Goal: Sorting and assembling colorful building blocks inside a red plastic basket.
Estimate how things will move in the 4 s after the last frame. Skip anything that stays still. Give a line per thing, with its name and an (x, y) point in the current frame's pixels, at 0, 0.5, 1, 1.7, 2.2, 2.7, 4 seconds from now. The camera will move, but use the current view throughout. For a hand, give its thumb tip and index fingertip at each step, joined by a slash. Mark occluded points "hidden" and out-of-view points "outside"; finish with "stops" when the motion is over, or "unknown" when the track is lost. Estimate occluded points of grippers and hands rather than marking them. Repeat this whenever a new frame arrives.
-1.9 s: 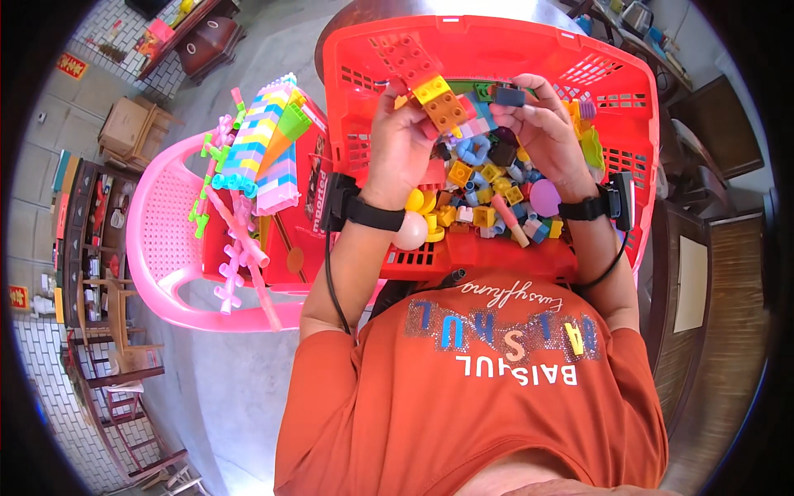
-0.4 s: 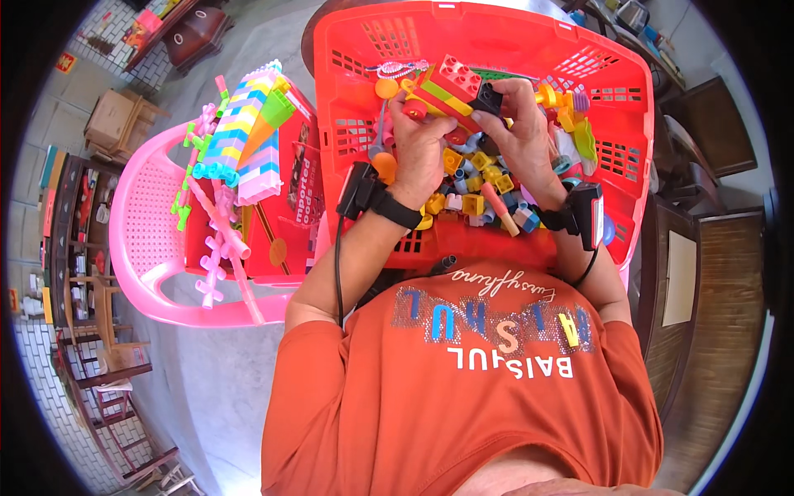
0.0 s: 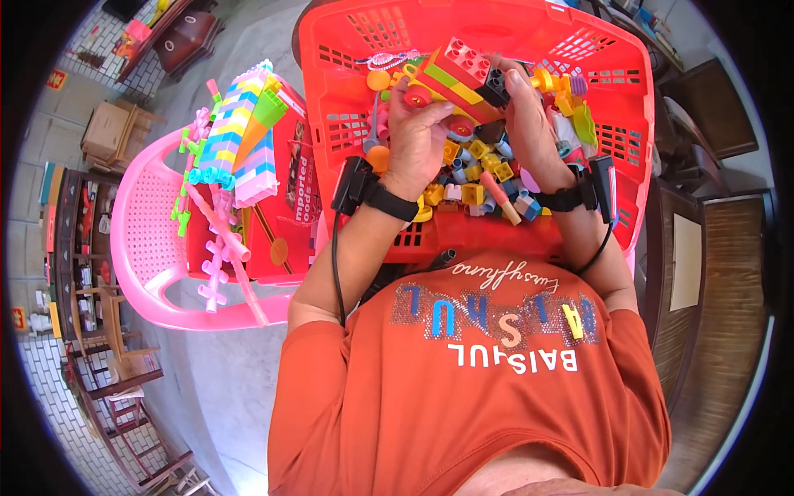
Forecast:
black square brick: (495, 87) (496, 92) (481, 100) (500, 112) (499, 116) (460, 93) (454, 66)
left hand: (450, 106)/(424, 72) (461, 99)/(432, 70) (457, 110)/(396, 49) (476, 138)/(415, 35) (475, 138)/(419, 39) (431, 95)/(421, 58) (446, 95)/(438, 78)
right hand: (510, 75)/(485, 59) (501, 78)/(490, 64) (481, 121)/(489, 53) (488, 138)/(496, 45) (486, 140)/(496, 52) (475, 120)/(481, 60) (486, 83)/(476, 86)

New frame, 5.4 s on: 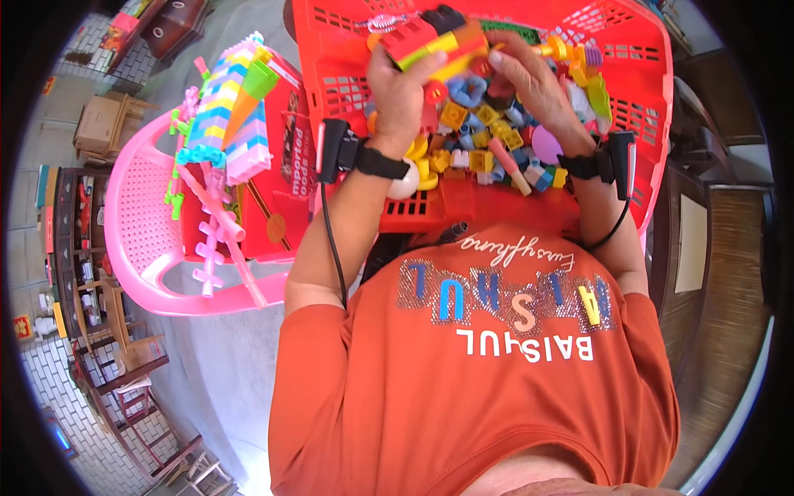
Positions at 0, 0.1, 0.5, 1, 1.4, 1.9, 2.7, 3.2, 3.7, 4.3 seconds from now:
toy block car with red wheels: (439, 50) (420, 40) (417, 70) (417, 70) (421, 64) (424, 55) (401, 43) (413, 47) (418, 48) (426, 48)
black square brick: (443, 19) hidden hidden hidden hidden hidden hidden hidden (421, 18) (436, 20)
red curved brick: hidden hidden hidden hidden hidden hidden hidden (537, 110) (535, 83) hidden
left hand: (440, 55)/(418, 36) (420, 45)/(398, 28) (417, 38)/(402, 22) (420, 38)/(402, 24) (421, 40)/(404, 24) (419, 37)/(401, 21) (402, 38)/(381, 21) (412, 41)/(394, 27) (416, 45)/(398, 28) (423, 47)/(404, 29)
right hand: (492, 56)/(483, 46) (493, 57)/(485, 47) (467, 162)/(457, 149) (472, 137)/(460, 125) (459, 166)/(451, 163) (499, 111)/(492, 104) (529, 162)/(494, 129) (548, 120)/(526, 91) (547, 92)/(536, 66) (512, 110)/(505, 107)

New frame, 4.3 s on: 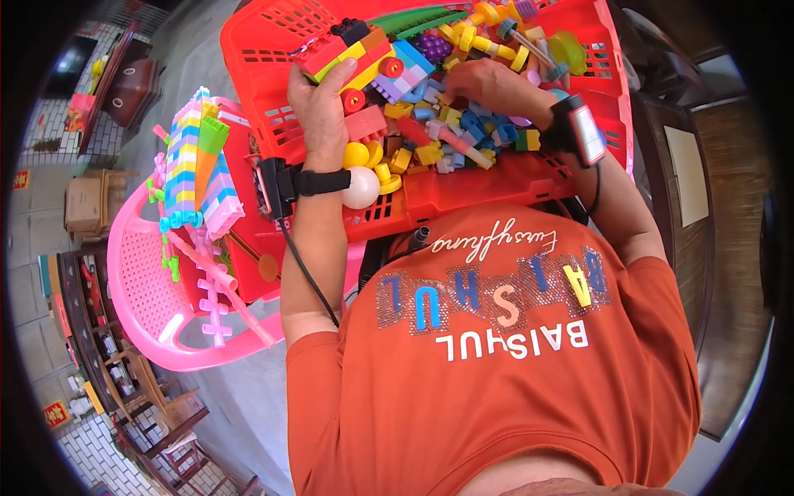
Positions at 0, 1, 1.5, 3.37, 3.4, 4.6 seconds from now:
toy block car with red wheels: (350, 62) (361, 67) (366, 70) (355, 68) (354, 68) (347, 63)
black square brick: (350, 31) (360, 34) (365, 38) (353, 35) (352, 34) (341, 30)
red curved brick: hidden (467, 58) (440, 99) hidden hidden (406, 111)
left hand: (346, 62)/(323, 50) (358, 66)/(338, 48) (361, 66)/(345, 48) (344, 67)/(328, 49) stops
right hand: (458, 93)/(450, 92) (489, 60)/(478, 59) (456, 94)/(446, 80) (531, 132)/(515, 126) (528, 130)/(513, 124) (427, 117)/(398, 102)

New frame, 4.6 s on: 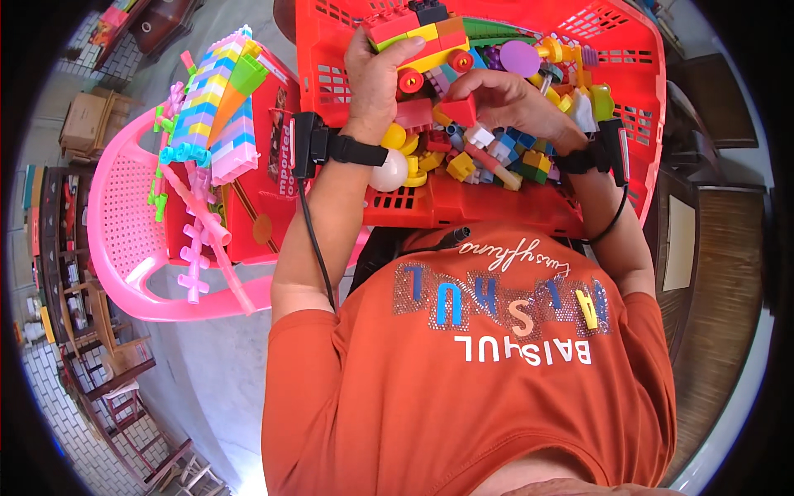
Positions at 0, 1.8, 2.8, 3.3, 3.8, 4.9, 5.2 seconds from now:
toy block car with red wheels: (422, 45) (451, 63) (450, 64) (463, 75) (464, 77) (467, 71) (468, 69)
black square brick: (428, 11) (467, 39) (469, 44) (483, 58) (483, 57) (491, 60) (491, 56)
red curved brick: (459, 110) (548, 39) (504, 48) (515, 54) (509, 58) (515, 56) (514, 53)
left hand: (420, 39)/(403, 22) (450, 67)/(434, 42) (455, 73)/(435, 46) (462, 84)/(447, 51) (462, 77)/(449, 50) (472, 88)/(449, 51) (473, 85)/(452, 51)
right hand: (476, 123)/(455, 100) (577, 32)/(531, 36) (509, 56)/(508, 43) (505, 64)/(516, 45) (480, 103)/(498, 39) (526, 47)/(480, 64) (525, 43)/(481, 52)

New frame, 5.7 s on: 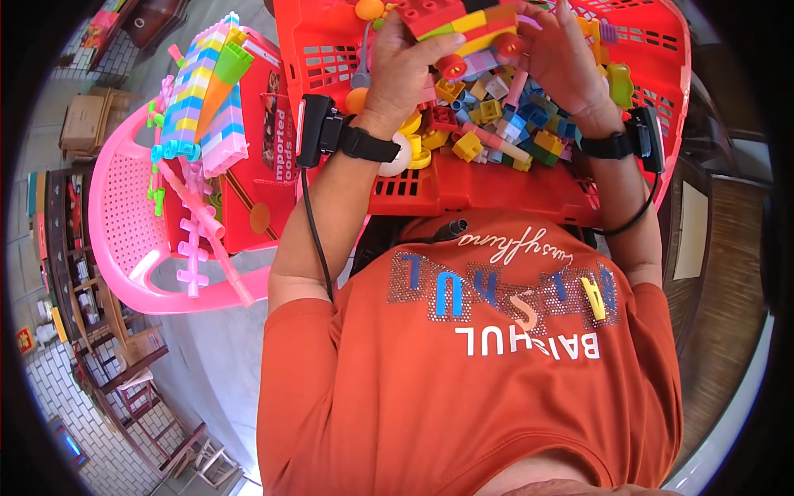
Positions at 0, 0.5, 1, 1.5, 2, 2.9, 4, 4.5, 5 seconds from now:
toy block car with red wheels: (462, 27) (435, 12) (441, 24) (444, 33) (443, 32) (460, 51) (506, 23) (501, 26) (499, 24)
black square brick: (472, 6) outside (463, 2) hidden hidden (472, 43) (532, 6) (519, 10) (512, 12)
red curved brick: outside outside outside (491, 6) (490, 6) (504, 43) (566, 4) (554, 6) (551, 8)
red studded brick: hidden hidden (488, 23) (477, 30) (475, 29) (392, 5) (413, 3) (440, 7) (445, 7)
left hand: (454, 34)/(443, 11) (438, 26)/(417, 3) (452, 39)/(431, 14) (463, 57)/(437, 6) (470, 49)/(450, 16) (388, 21)/(360, 3) outside outside (459, 36)/outside
right hand: (555, 2)/(514, 4) (448, 125)/(451, 111) (519, 26)/(503, 43) (509, 27)/(494, 41) (503, 30)/(491, 41) (478, 68)/(480, 25) (543, 35)/outside (532, 39)/outside (528, 39)/outside

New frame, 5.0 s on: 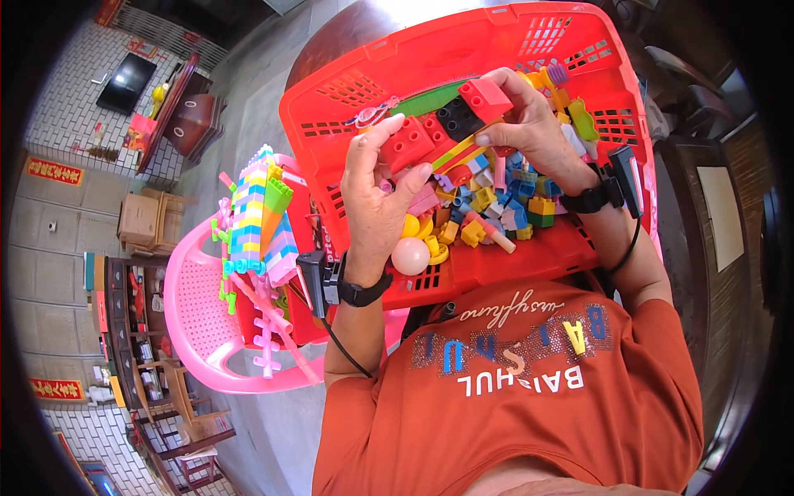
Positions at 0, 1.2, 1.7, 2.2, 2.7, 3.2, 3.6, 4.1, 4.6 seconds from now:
toy block car with red wheels: (452, 134) (482, 91) (494, 108) hidden hidden hidden hidden hidden hidden
red studded brick: (404, 144) (398, 147) (409, 161) (409, 169) (409, 179) stops
small pastel striped block slab: (452, 159) (452, 159) (452, 159) (452, 159) (452, 159) (408, 122) (420, 137) stops
pink toy wand with purple disc: (498, 134) (498, 134) (498, 134) (498, 134) (498, 134) (476, 131) (481, 141) (460, 133) (464, 137)
left hand: (423, 161)/(399, 123) (414, 156)/(395, 127) (410, 172)/(400, 146) (448, 176)/(445, 138) (536, 220)/(548, 209) (445, 181)/(452, 167) (515, 212)/(525, 205) (503, 177)/(513, 172) (499, 175)/(520, 177)
right hand: (476, 138)/(476, 91) (506, 76)/(511, 41) (513, 73)/(518, 32) (538, 54)/(544, 18) (540, 48)/(548, 19) (528, 48)/(534, 17) (516, 53)/(523, 25) (506, 60)/(510, 29) (505, 63)/(506, 30)

